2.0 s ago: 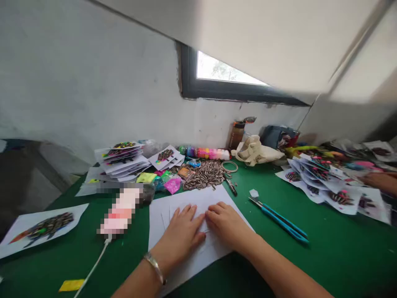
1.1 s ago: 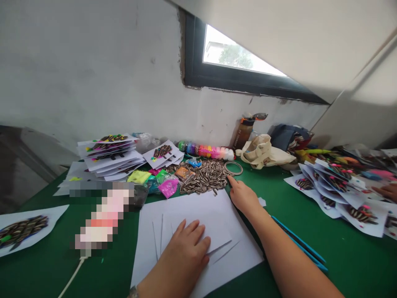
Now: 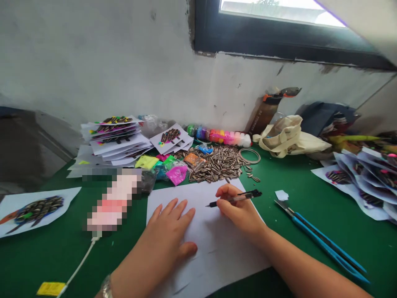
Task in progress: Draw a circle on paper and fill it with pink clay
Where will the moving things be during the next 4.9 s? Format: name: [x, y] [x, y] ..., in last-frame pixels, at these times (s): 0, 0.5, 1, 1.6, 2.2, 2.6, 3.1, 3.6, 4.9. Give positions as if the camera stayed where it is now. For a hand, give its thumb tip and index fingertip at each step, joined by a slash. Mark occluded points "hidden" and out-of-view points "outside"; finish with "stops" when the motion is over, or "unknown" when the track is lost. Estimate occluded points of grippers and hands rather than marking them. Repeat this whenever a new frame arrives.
black pen: [234, 199] [227, 209] [222, 214] [222, 212] [232, 201] [239, 195] [245, 191] [248, 190] [250, 212]
right hand: [218, 202]/[219, 199] [213, 212]/[212, 212] [209, 218]/[206, 218] [209, 214]/[208, 218] [219, 203]/[220, 207] [227, 199]/[228, 203] [234, 197]/[236, 200] [237, 195]/[239, 199] [238, 217]/[239, 222]

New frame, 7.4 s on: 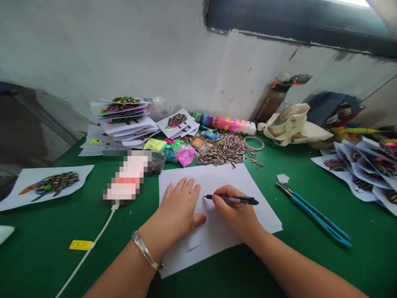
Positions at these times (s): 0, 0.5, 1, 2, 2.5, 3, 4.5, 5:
black pen: [231, 199] [230, 200] [229, 201] [234, 199] [239, 196] [237, 198] [253, 182] [251, 208]
right hand: [215, 196]/[214, 200] [215, 198]/[213, 203] [215, 201]/[213, 206] [220, 200]/[220, 206] [224, 198]/[225, 202] [222, 198]/[220, 199] [239, 183]/[237, 186] [235, 208]/[232, 209]

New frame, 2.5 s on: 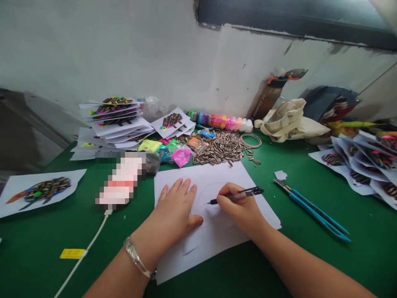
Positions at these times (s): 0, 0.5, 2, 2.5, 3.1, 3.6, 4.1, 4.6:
black pen: [236, 196] [234, 198] [250, 181] [249, 208] [251, 206] [257, 197] [259, 195] [255, 196]
right hand: [221, 198]/[222, 203] [219, 199]/[217, 200] [235, 183]/[234, 186] [232, 208]/[229, 210] [236, 207]/[234, 213] [242, 199]/[241, 202] [245, 197]/[245, 201] [243, 200]/[242, 203]

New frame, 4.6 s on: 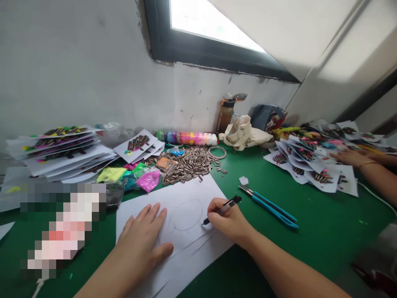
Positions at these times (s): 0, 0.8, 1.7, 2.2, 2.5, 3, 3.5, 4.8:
black pen: [222, 210] [227, 206] [213, 223] [212, 224] [212, 225] [219, 207] [227, 199] [215, 191]
left hand: [165, 243]/[165, 211] [163, 247]/[164, 213] [168, 247]/[166, 213] [168, 247]/[167, 213] [169, 248]/[166, 213] [169, 248]/[166, 213] [165, 248]/[165, 213] [155, 221]/[161, 210]
right hand: [213, 217]/[211, 220] [210, 202]/[209, 207] [201, 225]/[200, 232] [201, 228]/[201, 236] [201, 230]/[201, 238] [209, 204]/[209, 211] [230, 197]/[217, 181] [238, 164]/[246, 147]

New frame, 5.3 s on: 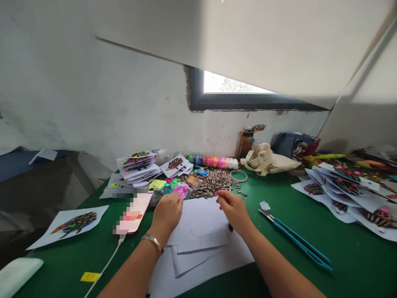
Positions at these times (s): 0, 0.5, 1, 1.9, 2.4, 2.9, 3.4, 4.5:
bag of pink clay: [182, 191] [183, 191] [200, 200] [204, 206] [206, 210] [207, 215] [204, 216] [211, 210]
left hand: [182, 197]/[183, 198] [181, 194]/[181, 192] [201, 203]/[202, 209] [206, 210]/[205, 218] [211, 215]/[210, 218] [212, 216]/[209, 224] [211, 217]/[205, 225] [213, 220]/[214, 219]
right hand: [218, 199]/[214, 196] [220, 203]/[213, 201] [198, 210]/[196, 214] [205, 212]/[205, 222] [208, 217]/[214, 221] [207, 221]/[207, 221] [207, 218]/[202, 221] [208, 214]/[209, 218]

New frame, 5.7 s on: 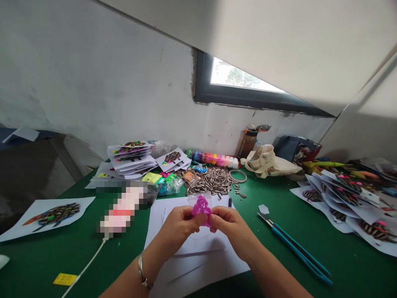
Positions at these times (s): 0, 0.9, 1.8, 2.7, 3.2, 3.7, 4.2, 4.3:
bag of pink clay: [202, 209] [204, 214] [207, 217] [204, 211] [208, 218] [208, 218] [211, 214] [211, 214]
left hand: [209, 215]/[209, 222] [206, 212]/[204, 224] [209, 219]/[199, 231] [206, 212]/[206, 220] [211, 214]/[208, 228] [208, 213]/[198, 232] [210, 215]/[209, 229] [210, 214]/[211, 225]

